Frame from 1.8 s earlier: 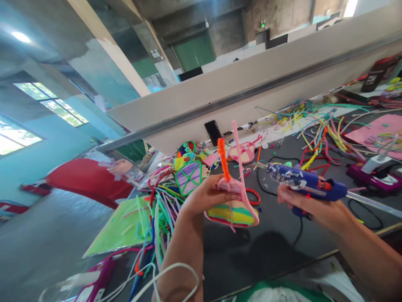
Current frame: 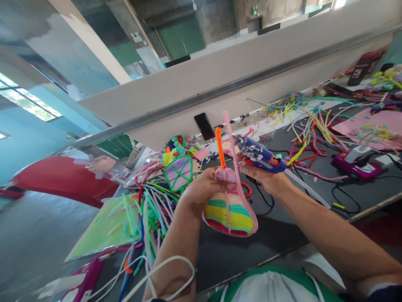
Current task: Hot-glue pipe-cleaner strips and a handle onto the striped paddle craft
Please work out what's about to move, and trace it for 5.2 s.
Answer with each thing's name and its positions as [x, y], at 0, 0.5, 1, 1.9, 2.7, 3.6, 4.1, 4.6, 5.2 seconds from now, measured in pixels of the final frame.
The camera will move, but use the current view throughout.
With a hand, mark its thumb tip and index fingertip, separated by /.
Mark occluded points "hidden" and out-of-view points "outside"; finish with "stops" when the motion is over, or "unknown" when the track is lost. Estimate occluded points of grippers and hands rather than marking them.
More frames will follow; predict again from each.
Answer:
blue hot glue gun: [261, 156] [262, 169] [258, 173] [259, 174] [262, 179] [266, 170] [267, 164] [262, 167] [263, 166]
left hand: [236, 188]/[235, 181] [237, 184]/[236, 177] [234, 184]/[235, 177] [235, 184]/[237, 176] [236, 183]/[240, 174] [234, 183]/[237, 175] [236, 185]/[238, 176] [240, 185]/[242, 175] [239, 185]/[242, 175]
right hand: [241, 167]/[243, 159] [247, 180]/[249, 175] [242, 187]/[245, 181] [243, 187]/[245, 183] [242, 187]/[246, 182] [245, 178]/[248, 173] [245, 174]/[253, 170] [242, 178]/[247, 176] [242, 177]/[248, 174]

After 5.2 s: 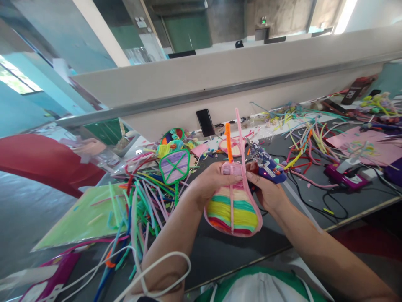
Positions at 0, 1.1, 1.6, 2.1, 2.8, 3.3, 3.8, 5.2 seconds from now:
rainbow-striped pipe-cleaner paddle: [232, 206] [233, 192] [235, 194] [235, 196] [238, 198] [238, 198] [237, 197] [234, 198]
blue hot glue gun: [268, 165] [256, 157] stops
left hand: [244, 181]/[245, 173] [236, 168]/[235, 164] [237, 171]/[237, 168] [238, 171]/[238, 169] [243, 173]/[242, 170] [244, 173]/[243, 169] [242, 172]/[242, 169] [240, 169]/[239, 168]
right hand: [247, 174]/[251, 172] [245, 160]/[248, 157] [247, 160]/[249, 159] [246, 160]/[249, 159] [244, 163]/[246, 161] stops

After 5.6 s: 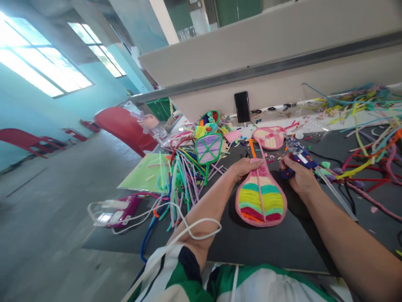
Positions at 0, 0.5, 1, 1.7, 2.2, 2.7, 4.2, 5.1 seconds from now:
rainbow-striped pipe-cleaner paddle: [260, 195] [258, 197] [258, 197] [258, 197] [258, 197] [258, 197] [228, 191] [241, 192]
green and purple pipe-cleaner paddle: [209, 148] [209, 148] [206, 145] [179, 136] [187, 126] hidden [201, 126] [201, 126]
left hand: [267, 162]/[263, 169] [242, 157]/[236, 166] [205, 164]/[202, 169] [175, 155]/[176, 159] [188, 143]/[185, 142] unknown

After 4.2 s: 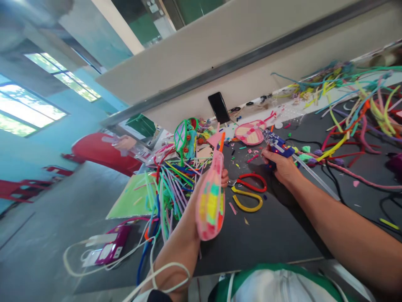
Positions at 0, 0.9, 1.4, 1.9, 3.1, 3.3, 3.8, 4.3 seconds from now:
rainbow-striped pipe-cleaner paddle: [212, 200] [224, 198] [232, 197] [235, 199] [230, 195] [223, 202] [203, 199] [203, 207]
blue hot glue gun: [278, 148] [276, 148] [265, 157] [263, 161] [275, 154] [282, 154] [276, 157] [269, 158]
right hand: [264, 152]/[267, 153] [262, 153]/[265, 153] [252, 167]/[254, 162] [251, 171]/[253, 167] [261, 159]/[261, 157] [264, 157]/[264, 157] [258, 163]/[260, 166] [254, 167]/[256, 169]

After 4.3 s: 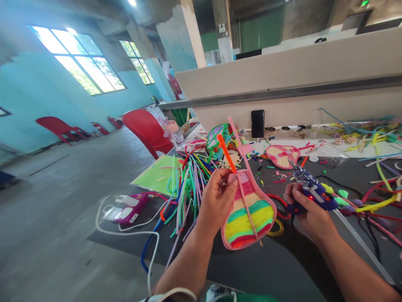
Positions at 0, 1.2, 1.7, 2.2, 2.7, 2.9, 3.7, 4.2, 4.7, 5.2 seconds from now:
rainbow-striped pipe-cleaner paddle: [247, 210] [254, 217] [251, 213] [251, 192] [250, 191] [249, 191] [251, 192] [247, 189] [256, 189] [254, 188]
blue hot glue gun: [313, 189] [293, 221] [298, 222] [312, 235] [312, 232] [313, 232] [307, 233] [306, 224] [304, 238] [298, 234]
left hand: [238, 180]/[235, 174] [251, 190]/[251, 183] [250, 190]/[249, 185] [247, 195]/[249, 190] [248, 193]/[251, 189] [248, 194]/[253, 188] [248, 195]/[257, 190] [247, 191]/[252, 186] [254, 193]/[264, 188] [253, 194]/[262, 188]
right hand: [293, 191]/[294, 194] [279, 219]/[279, 217] [279, 223]/[283, 217] [289, 230]/[295, 229] [288, 228]/[297, 232] [289, 227]/[300, 234] [285, 226]/[294, 234] [287, 222]/[294, 229] [287, 234]/[296, 237] [285, 231]/[295, 237]

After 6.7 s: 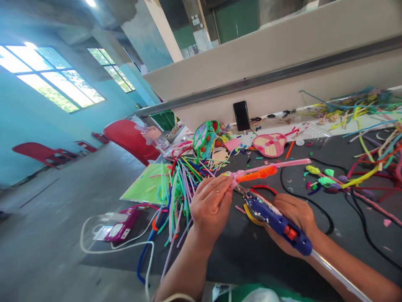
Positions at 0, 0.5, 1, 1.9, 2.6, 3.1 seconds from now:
blue hot glue gun: [278, 222] [276, 216] [278, 213] [276, 213] [272, 218] [271, 217]
right hand: [266, 223]/[274, 224] [266, 218]/[275, 221] [267, 216]/[275, 218] [266, 216]/[272, 218] [263, 221]/[269, 219] [264, 221]/[268, 218]

